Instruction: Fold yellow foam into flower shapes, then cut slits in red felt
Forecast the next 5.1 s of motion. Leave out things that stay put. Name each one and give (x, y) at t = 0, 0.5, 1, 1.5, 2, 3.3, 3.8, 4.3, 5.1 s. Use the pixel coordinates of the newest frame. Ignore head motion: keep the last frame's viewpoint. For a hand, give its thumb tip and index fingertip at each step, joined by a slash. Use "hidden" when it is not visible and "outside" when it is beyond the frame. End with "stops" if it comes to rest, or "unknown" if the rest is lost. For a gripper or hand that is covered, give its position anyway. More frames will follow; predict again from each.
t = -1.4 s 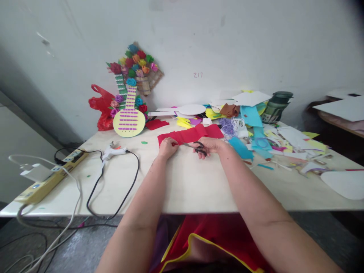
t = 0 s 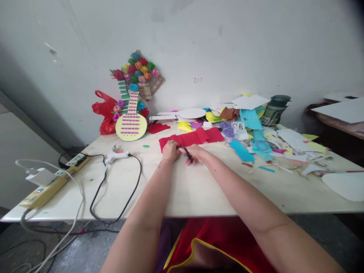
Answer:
left hand: (179, 149)/(179, 148) (180, 148)/(180, 147) (177, 146)/(180, 143) (174, 146)/(178, 141) stops
right hand: (178, 149)/(183, 154) (180, 147)/(184, 154) (185, 144)/(187, 152) (184, 145)/(186, 153) (184, 144)/(186, 153) (183, 143)/(186, 152) (182, 145)/(186, 152) (182, 142)/(185, 152) (182, 142)/(185, 152)

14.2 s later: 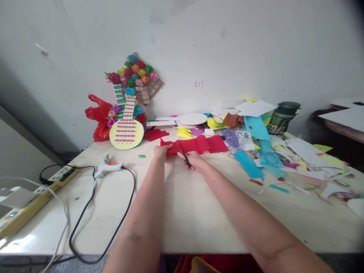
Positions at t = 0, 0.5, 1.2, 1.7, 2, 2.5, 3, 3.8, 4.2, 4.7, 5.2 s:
black-handled scissors: (185, 158) (185, 157) (184, 152) (183, 151) stops
right hand: (177, 152)/(183, 159) (176, 152)/(183, 159) (179, 144)/(181, 154) (178, 144)/(181, 153) (177, 143)/(182, 152) (176, 144)/(181, 152) (175, 144)/(180, 151) (177, 143)/(181, 150) stops

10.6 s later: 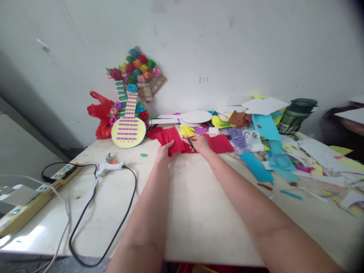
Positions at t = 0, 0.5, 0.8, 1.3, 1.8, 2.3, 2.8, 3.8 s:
black-handled scissors: (190, 143) (194, 149) hidden hidden hidden hidden hidden hidden
small red felt rectangle: (171, 140) (170, 144) (175, 150) (179, 153) (182, 153) (184, 156) (183, 158) (183, 159)
left hand: (175, 141)/(172, 139) (175, 146)/(173, 142) (180, 151)/(179, 145) (175, 150)/(175, 148) (174, 150)/(170, 153) (179, 153)/(170, 150) (181, 158)/(178, 151) (180, 153)/(177, 149)
right hand: (184, 142)/(189, 144) (196, 149)/(197, 148) (186, 143)/(189, 153) (189, 148)/(196, 155) (191, 150)/(198, 154) (193, 151)/(194, 151) (193, 153)/(190, 146) (193, 151)/(196, 154)

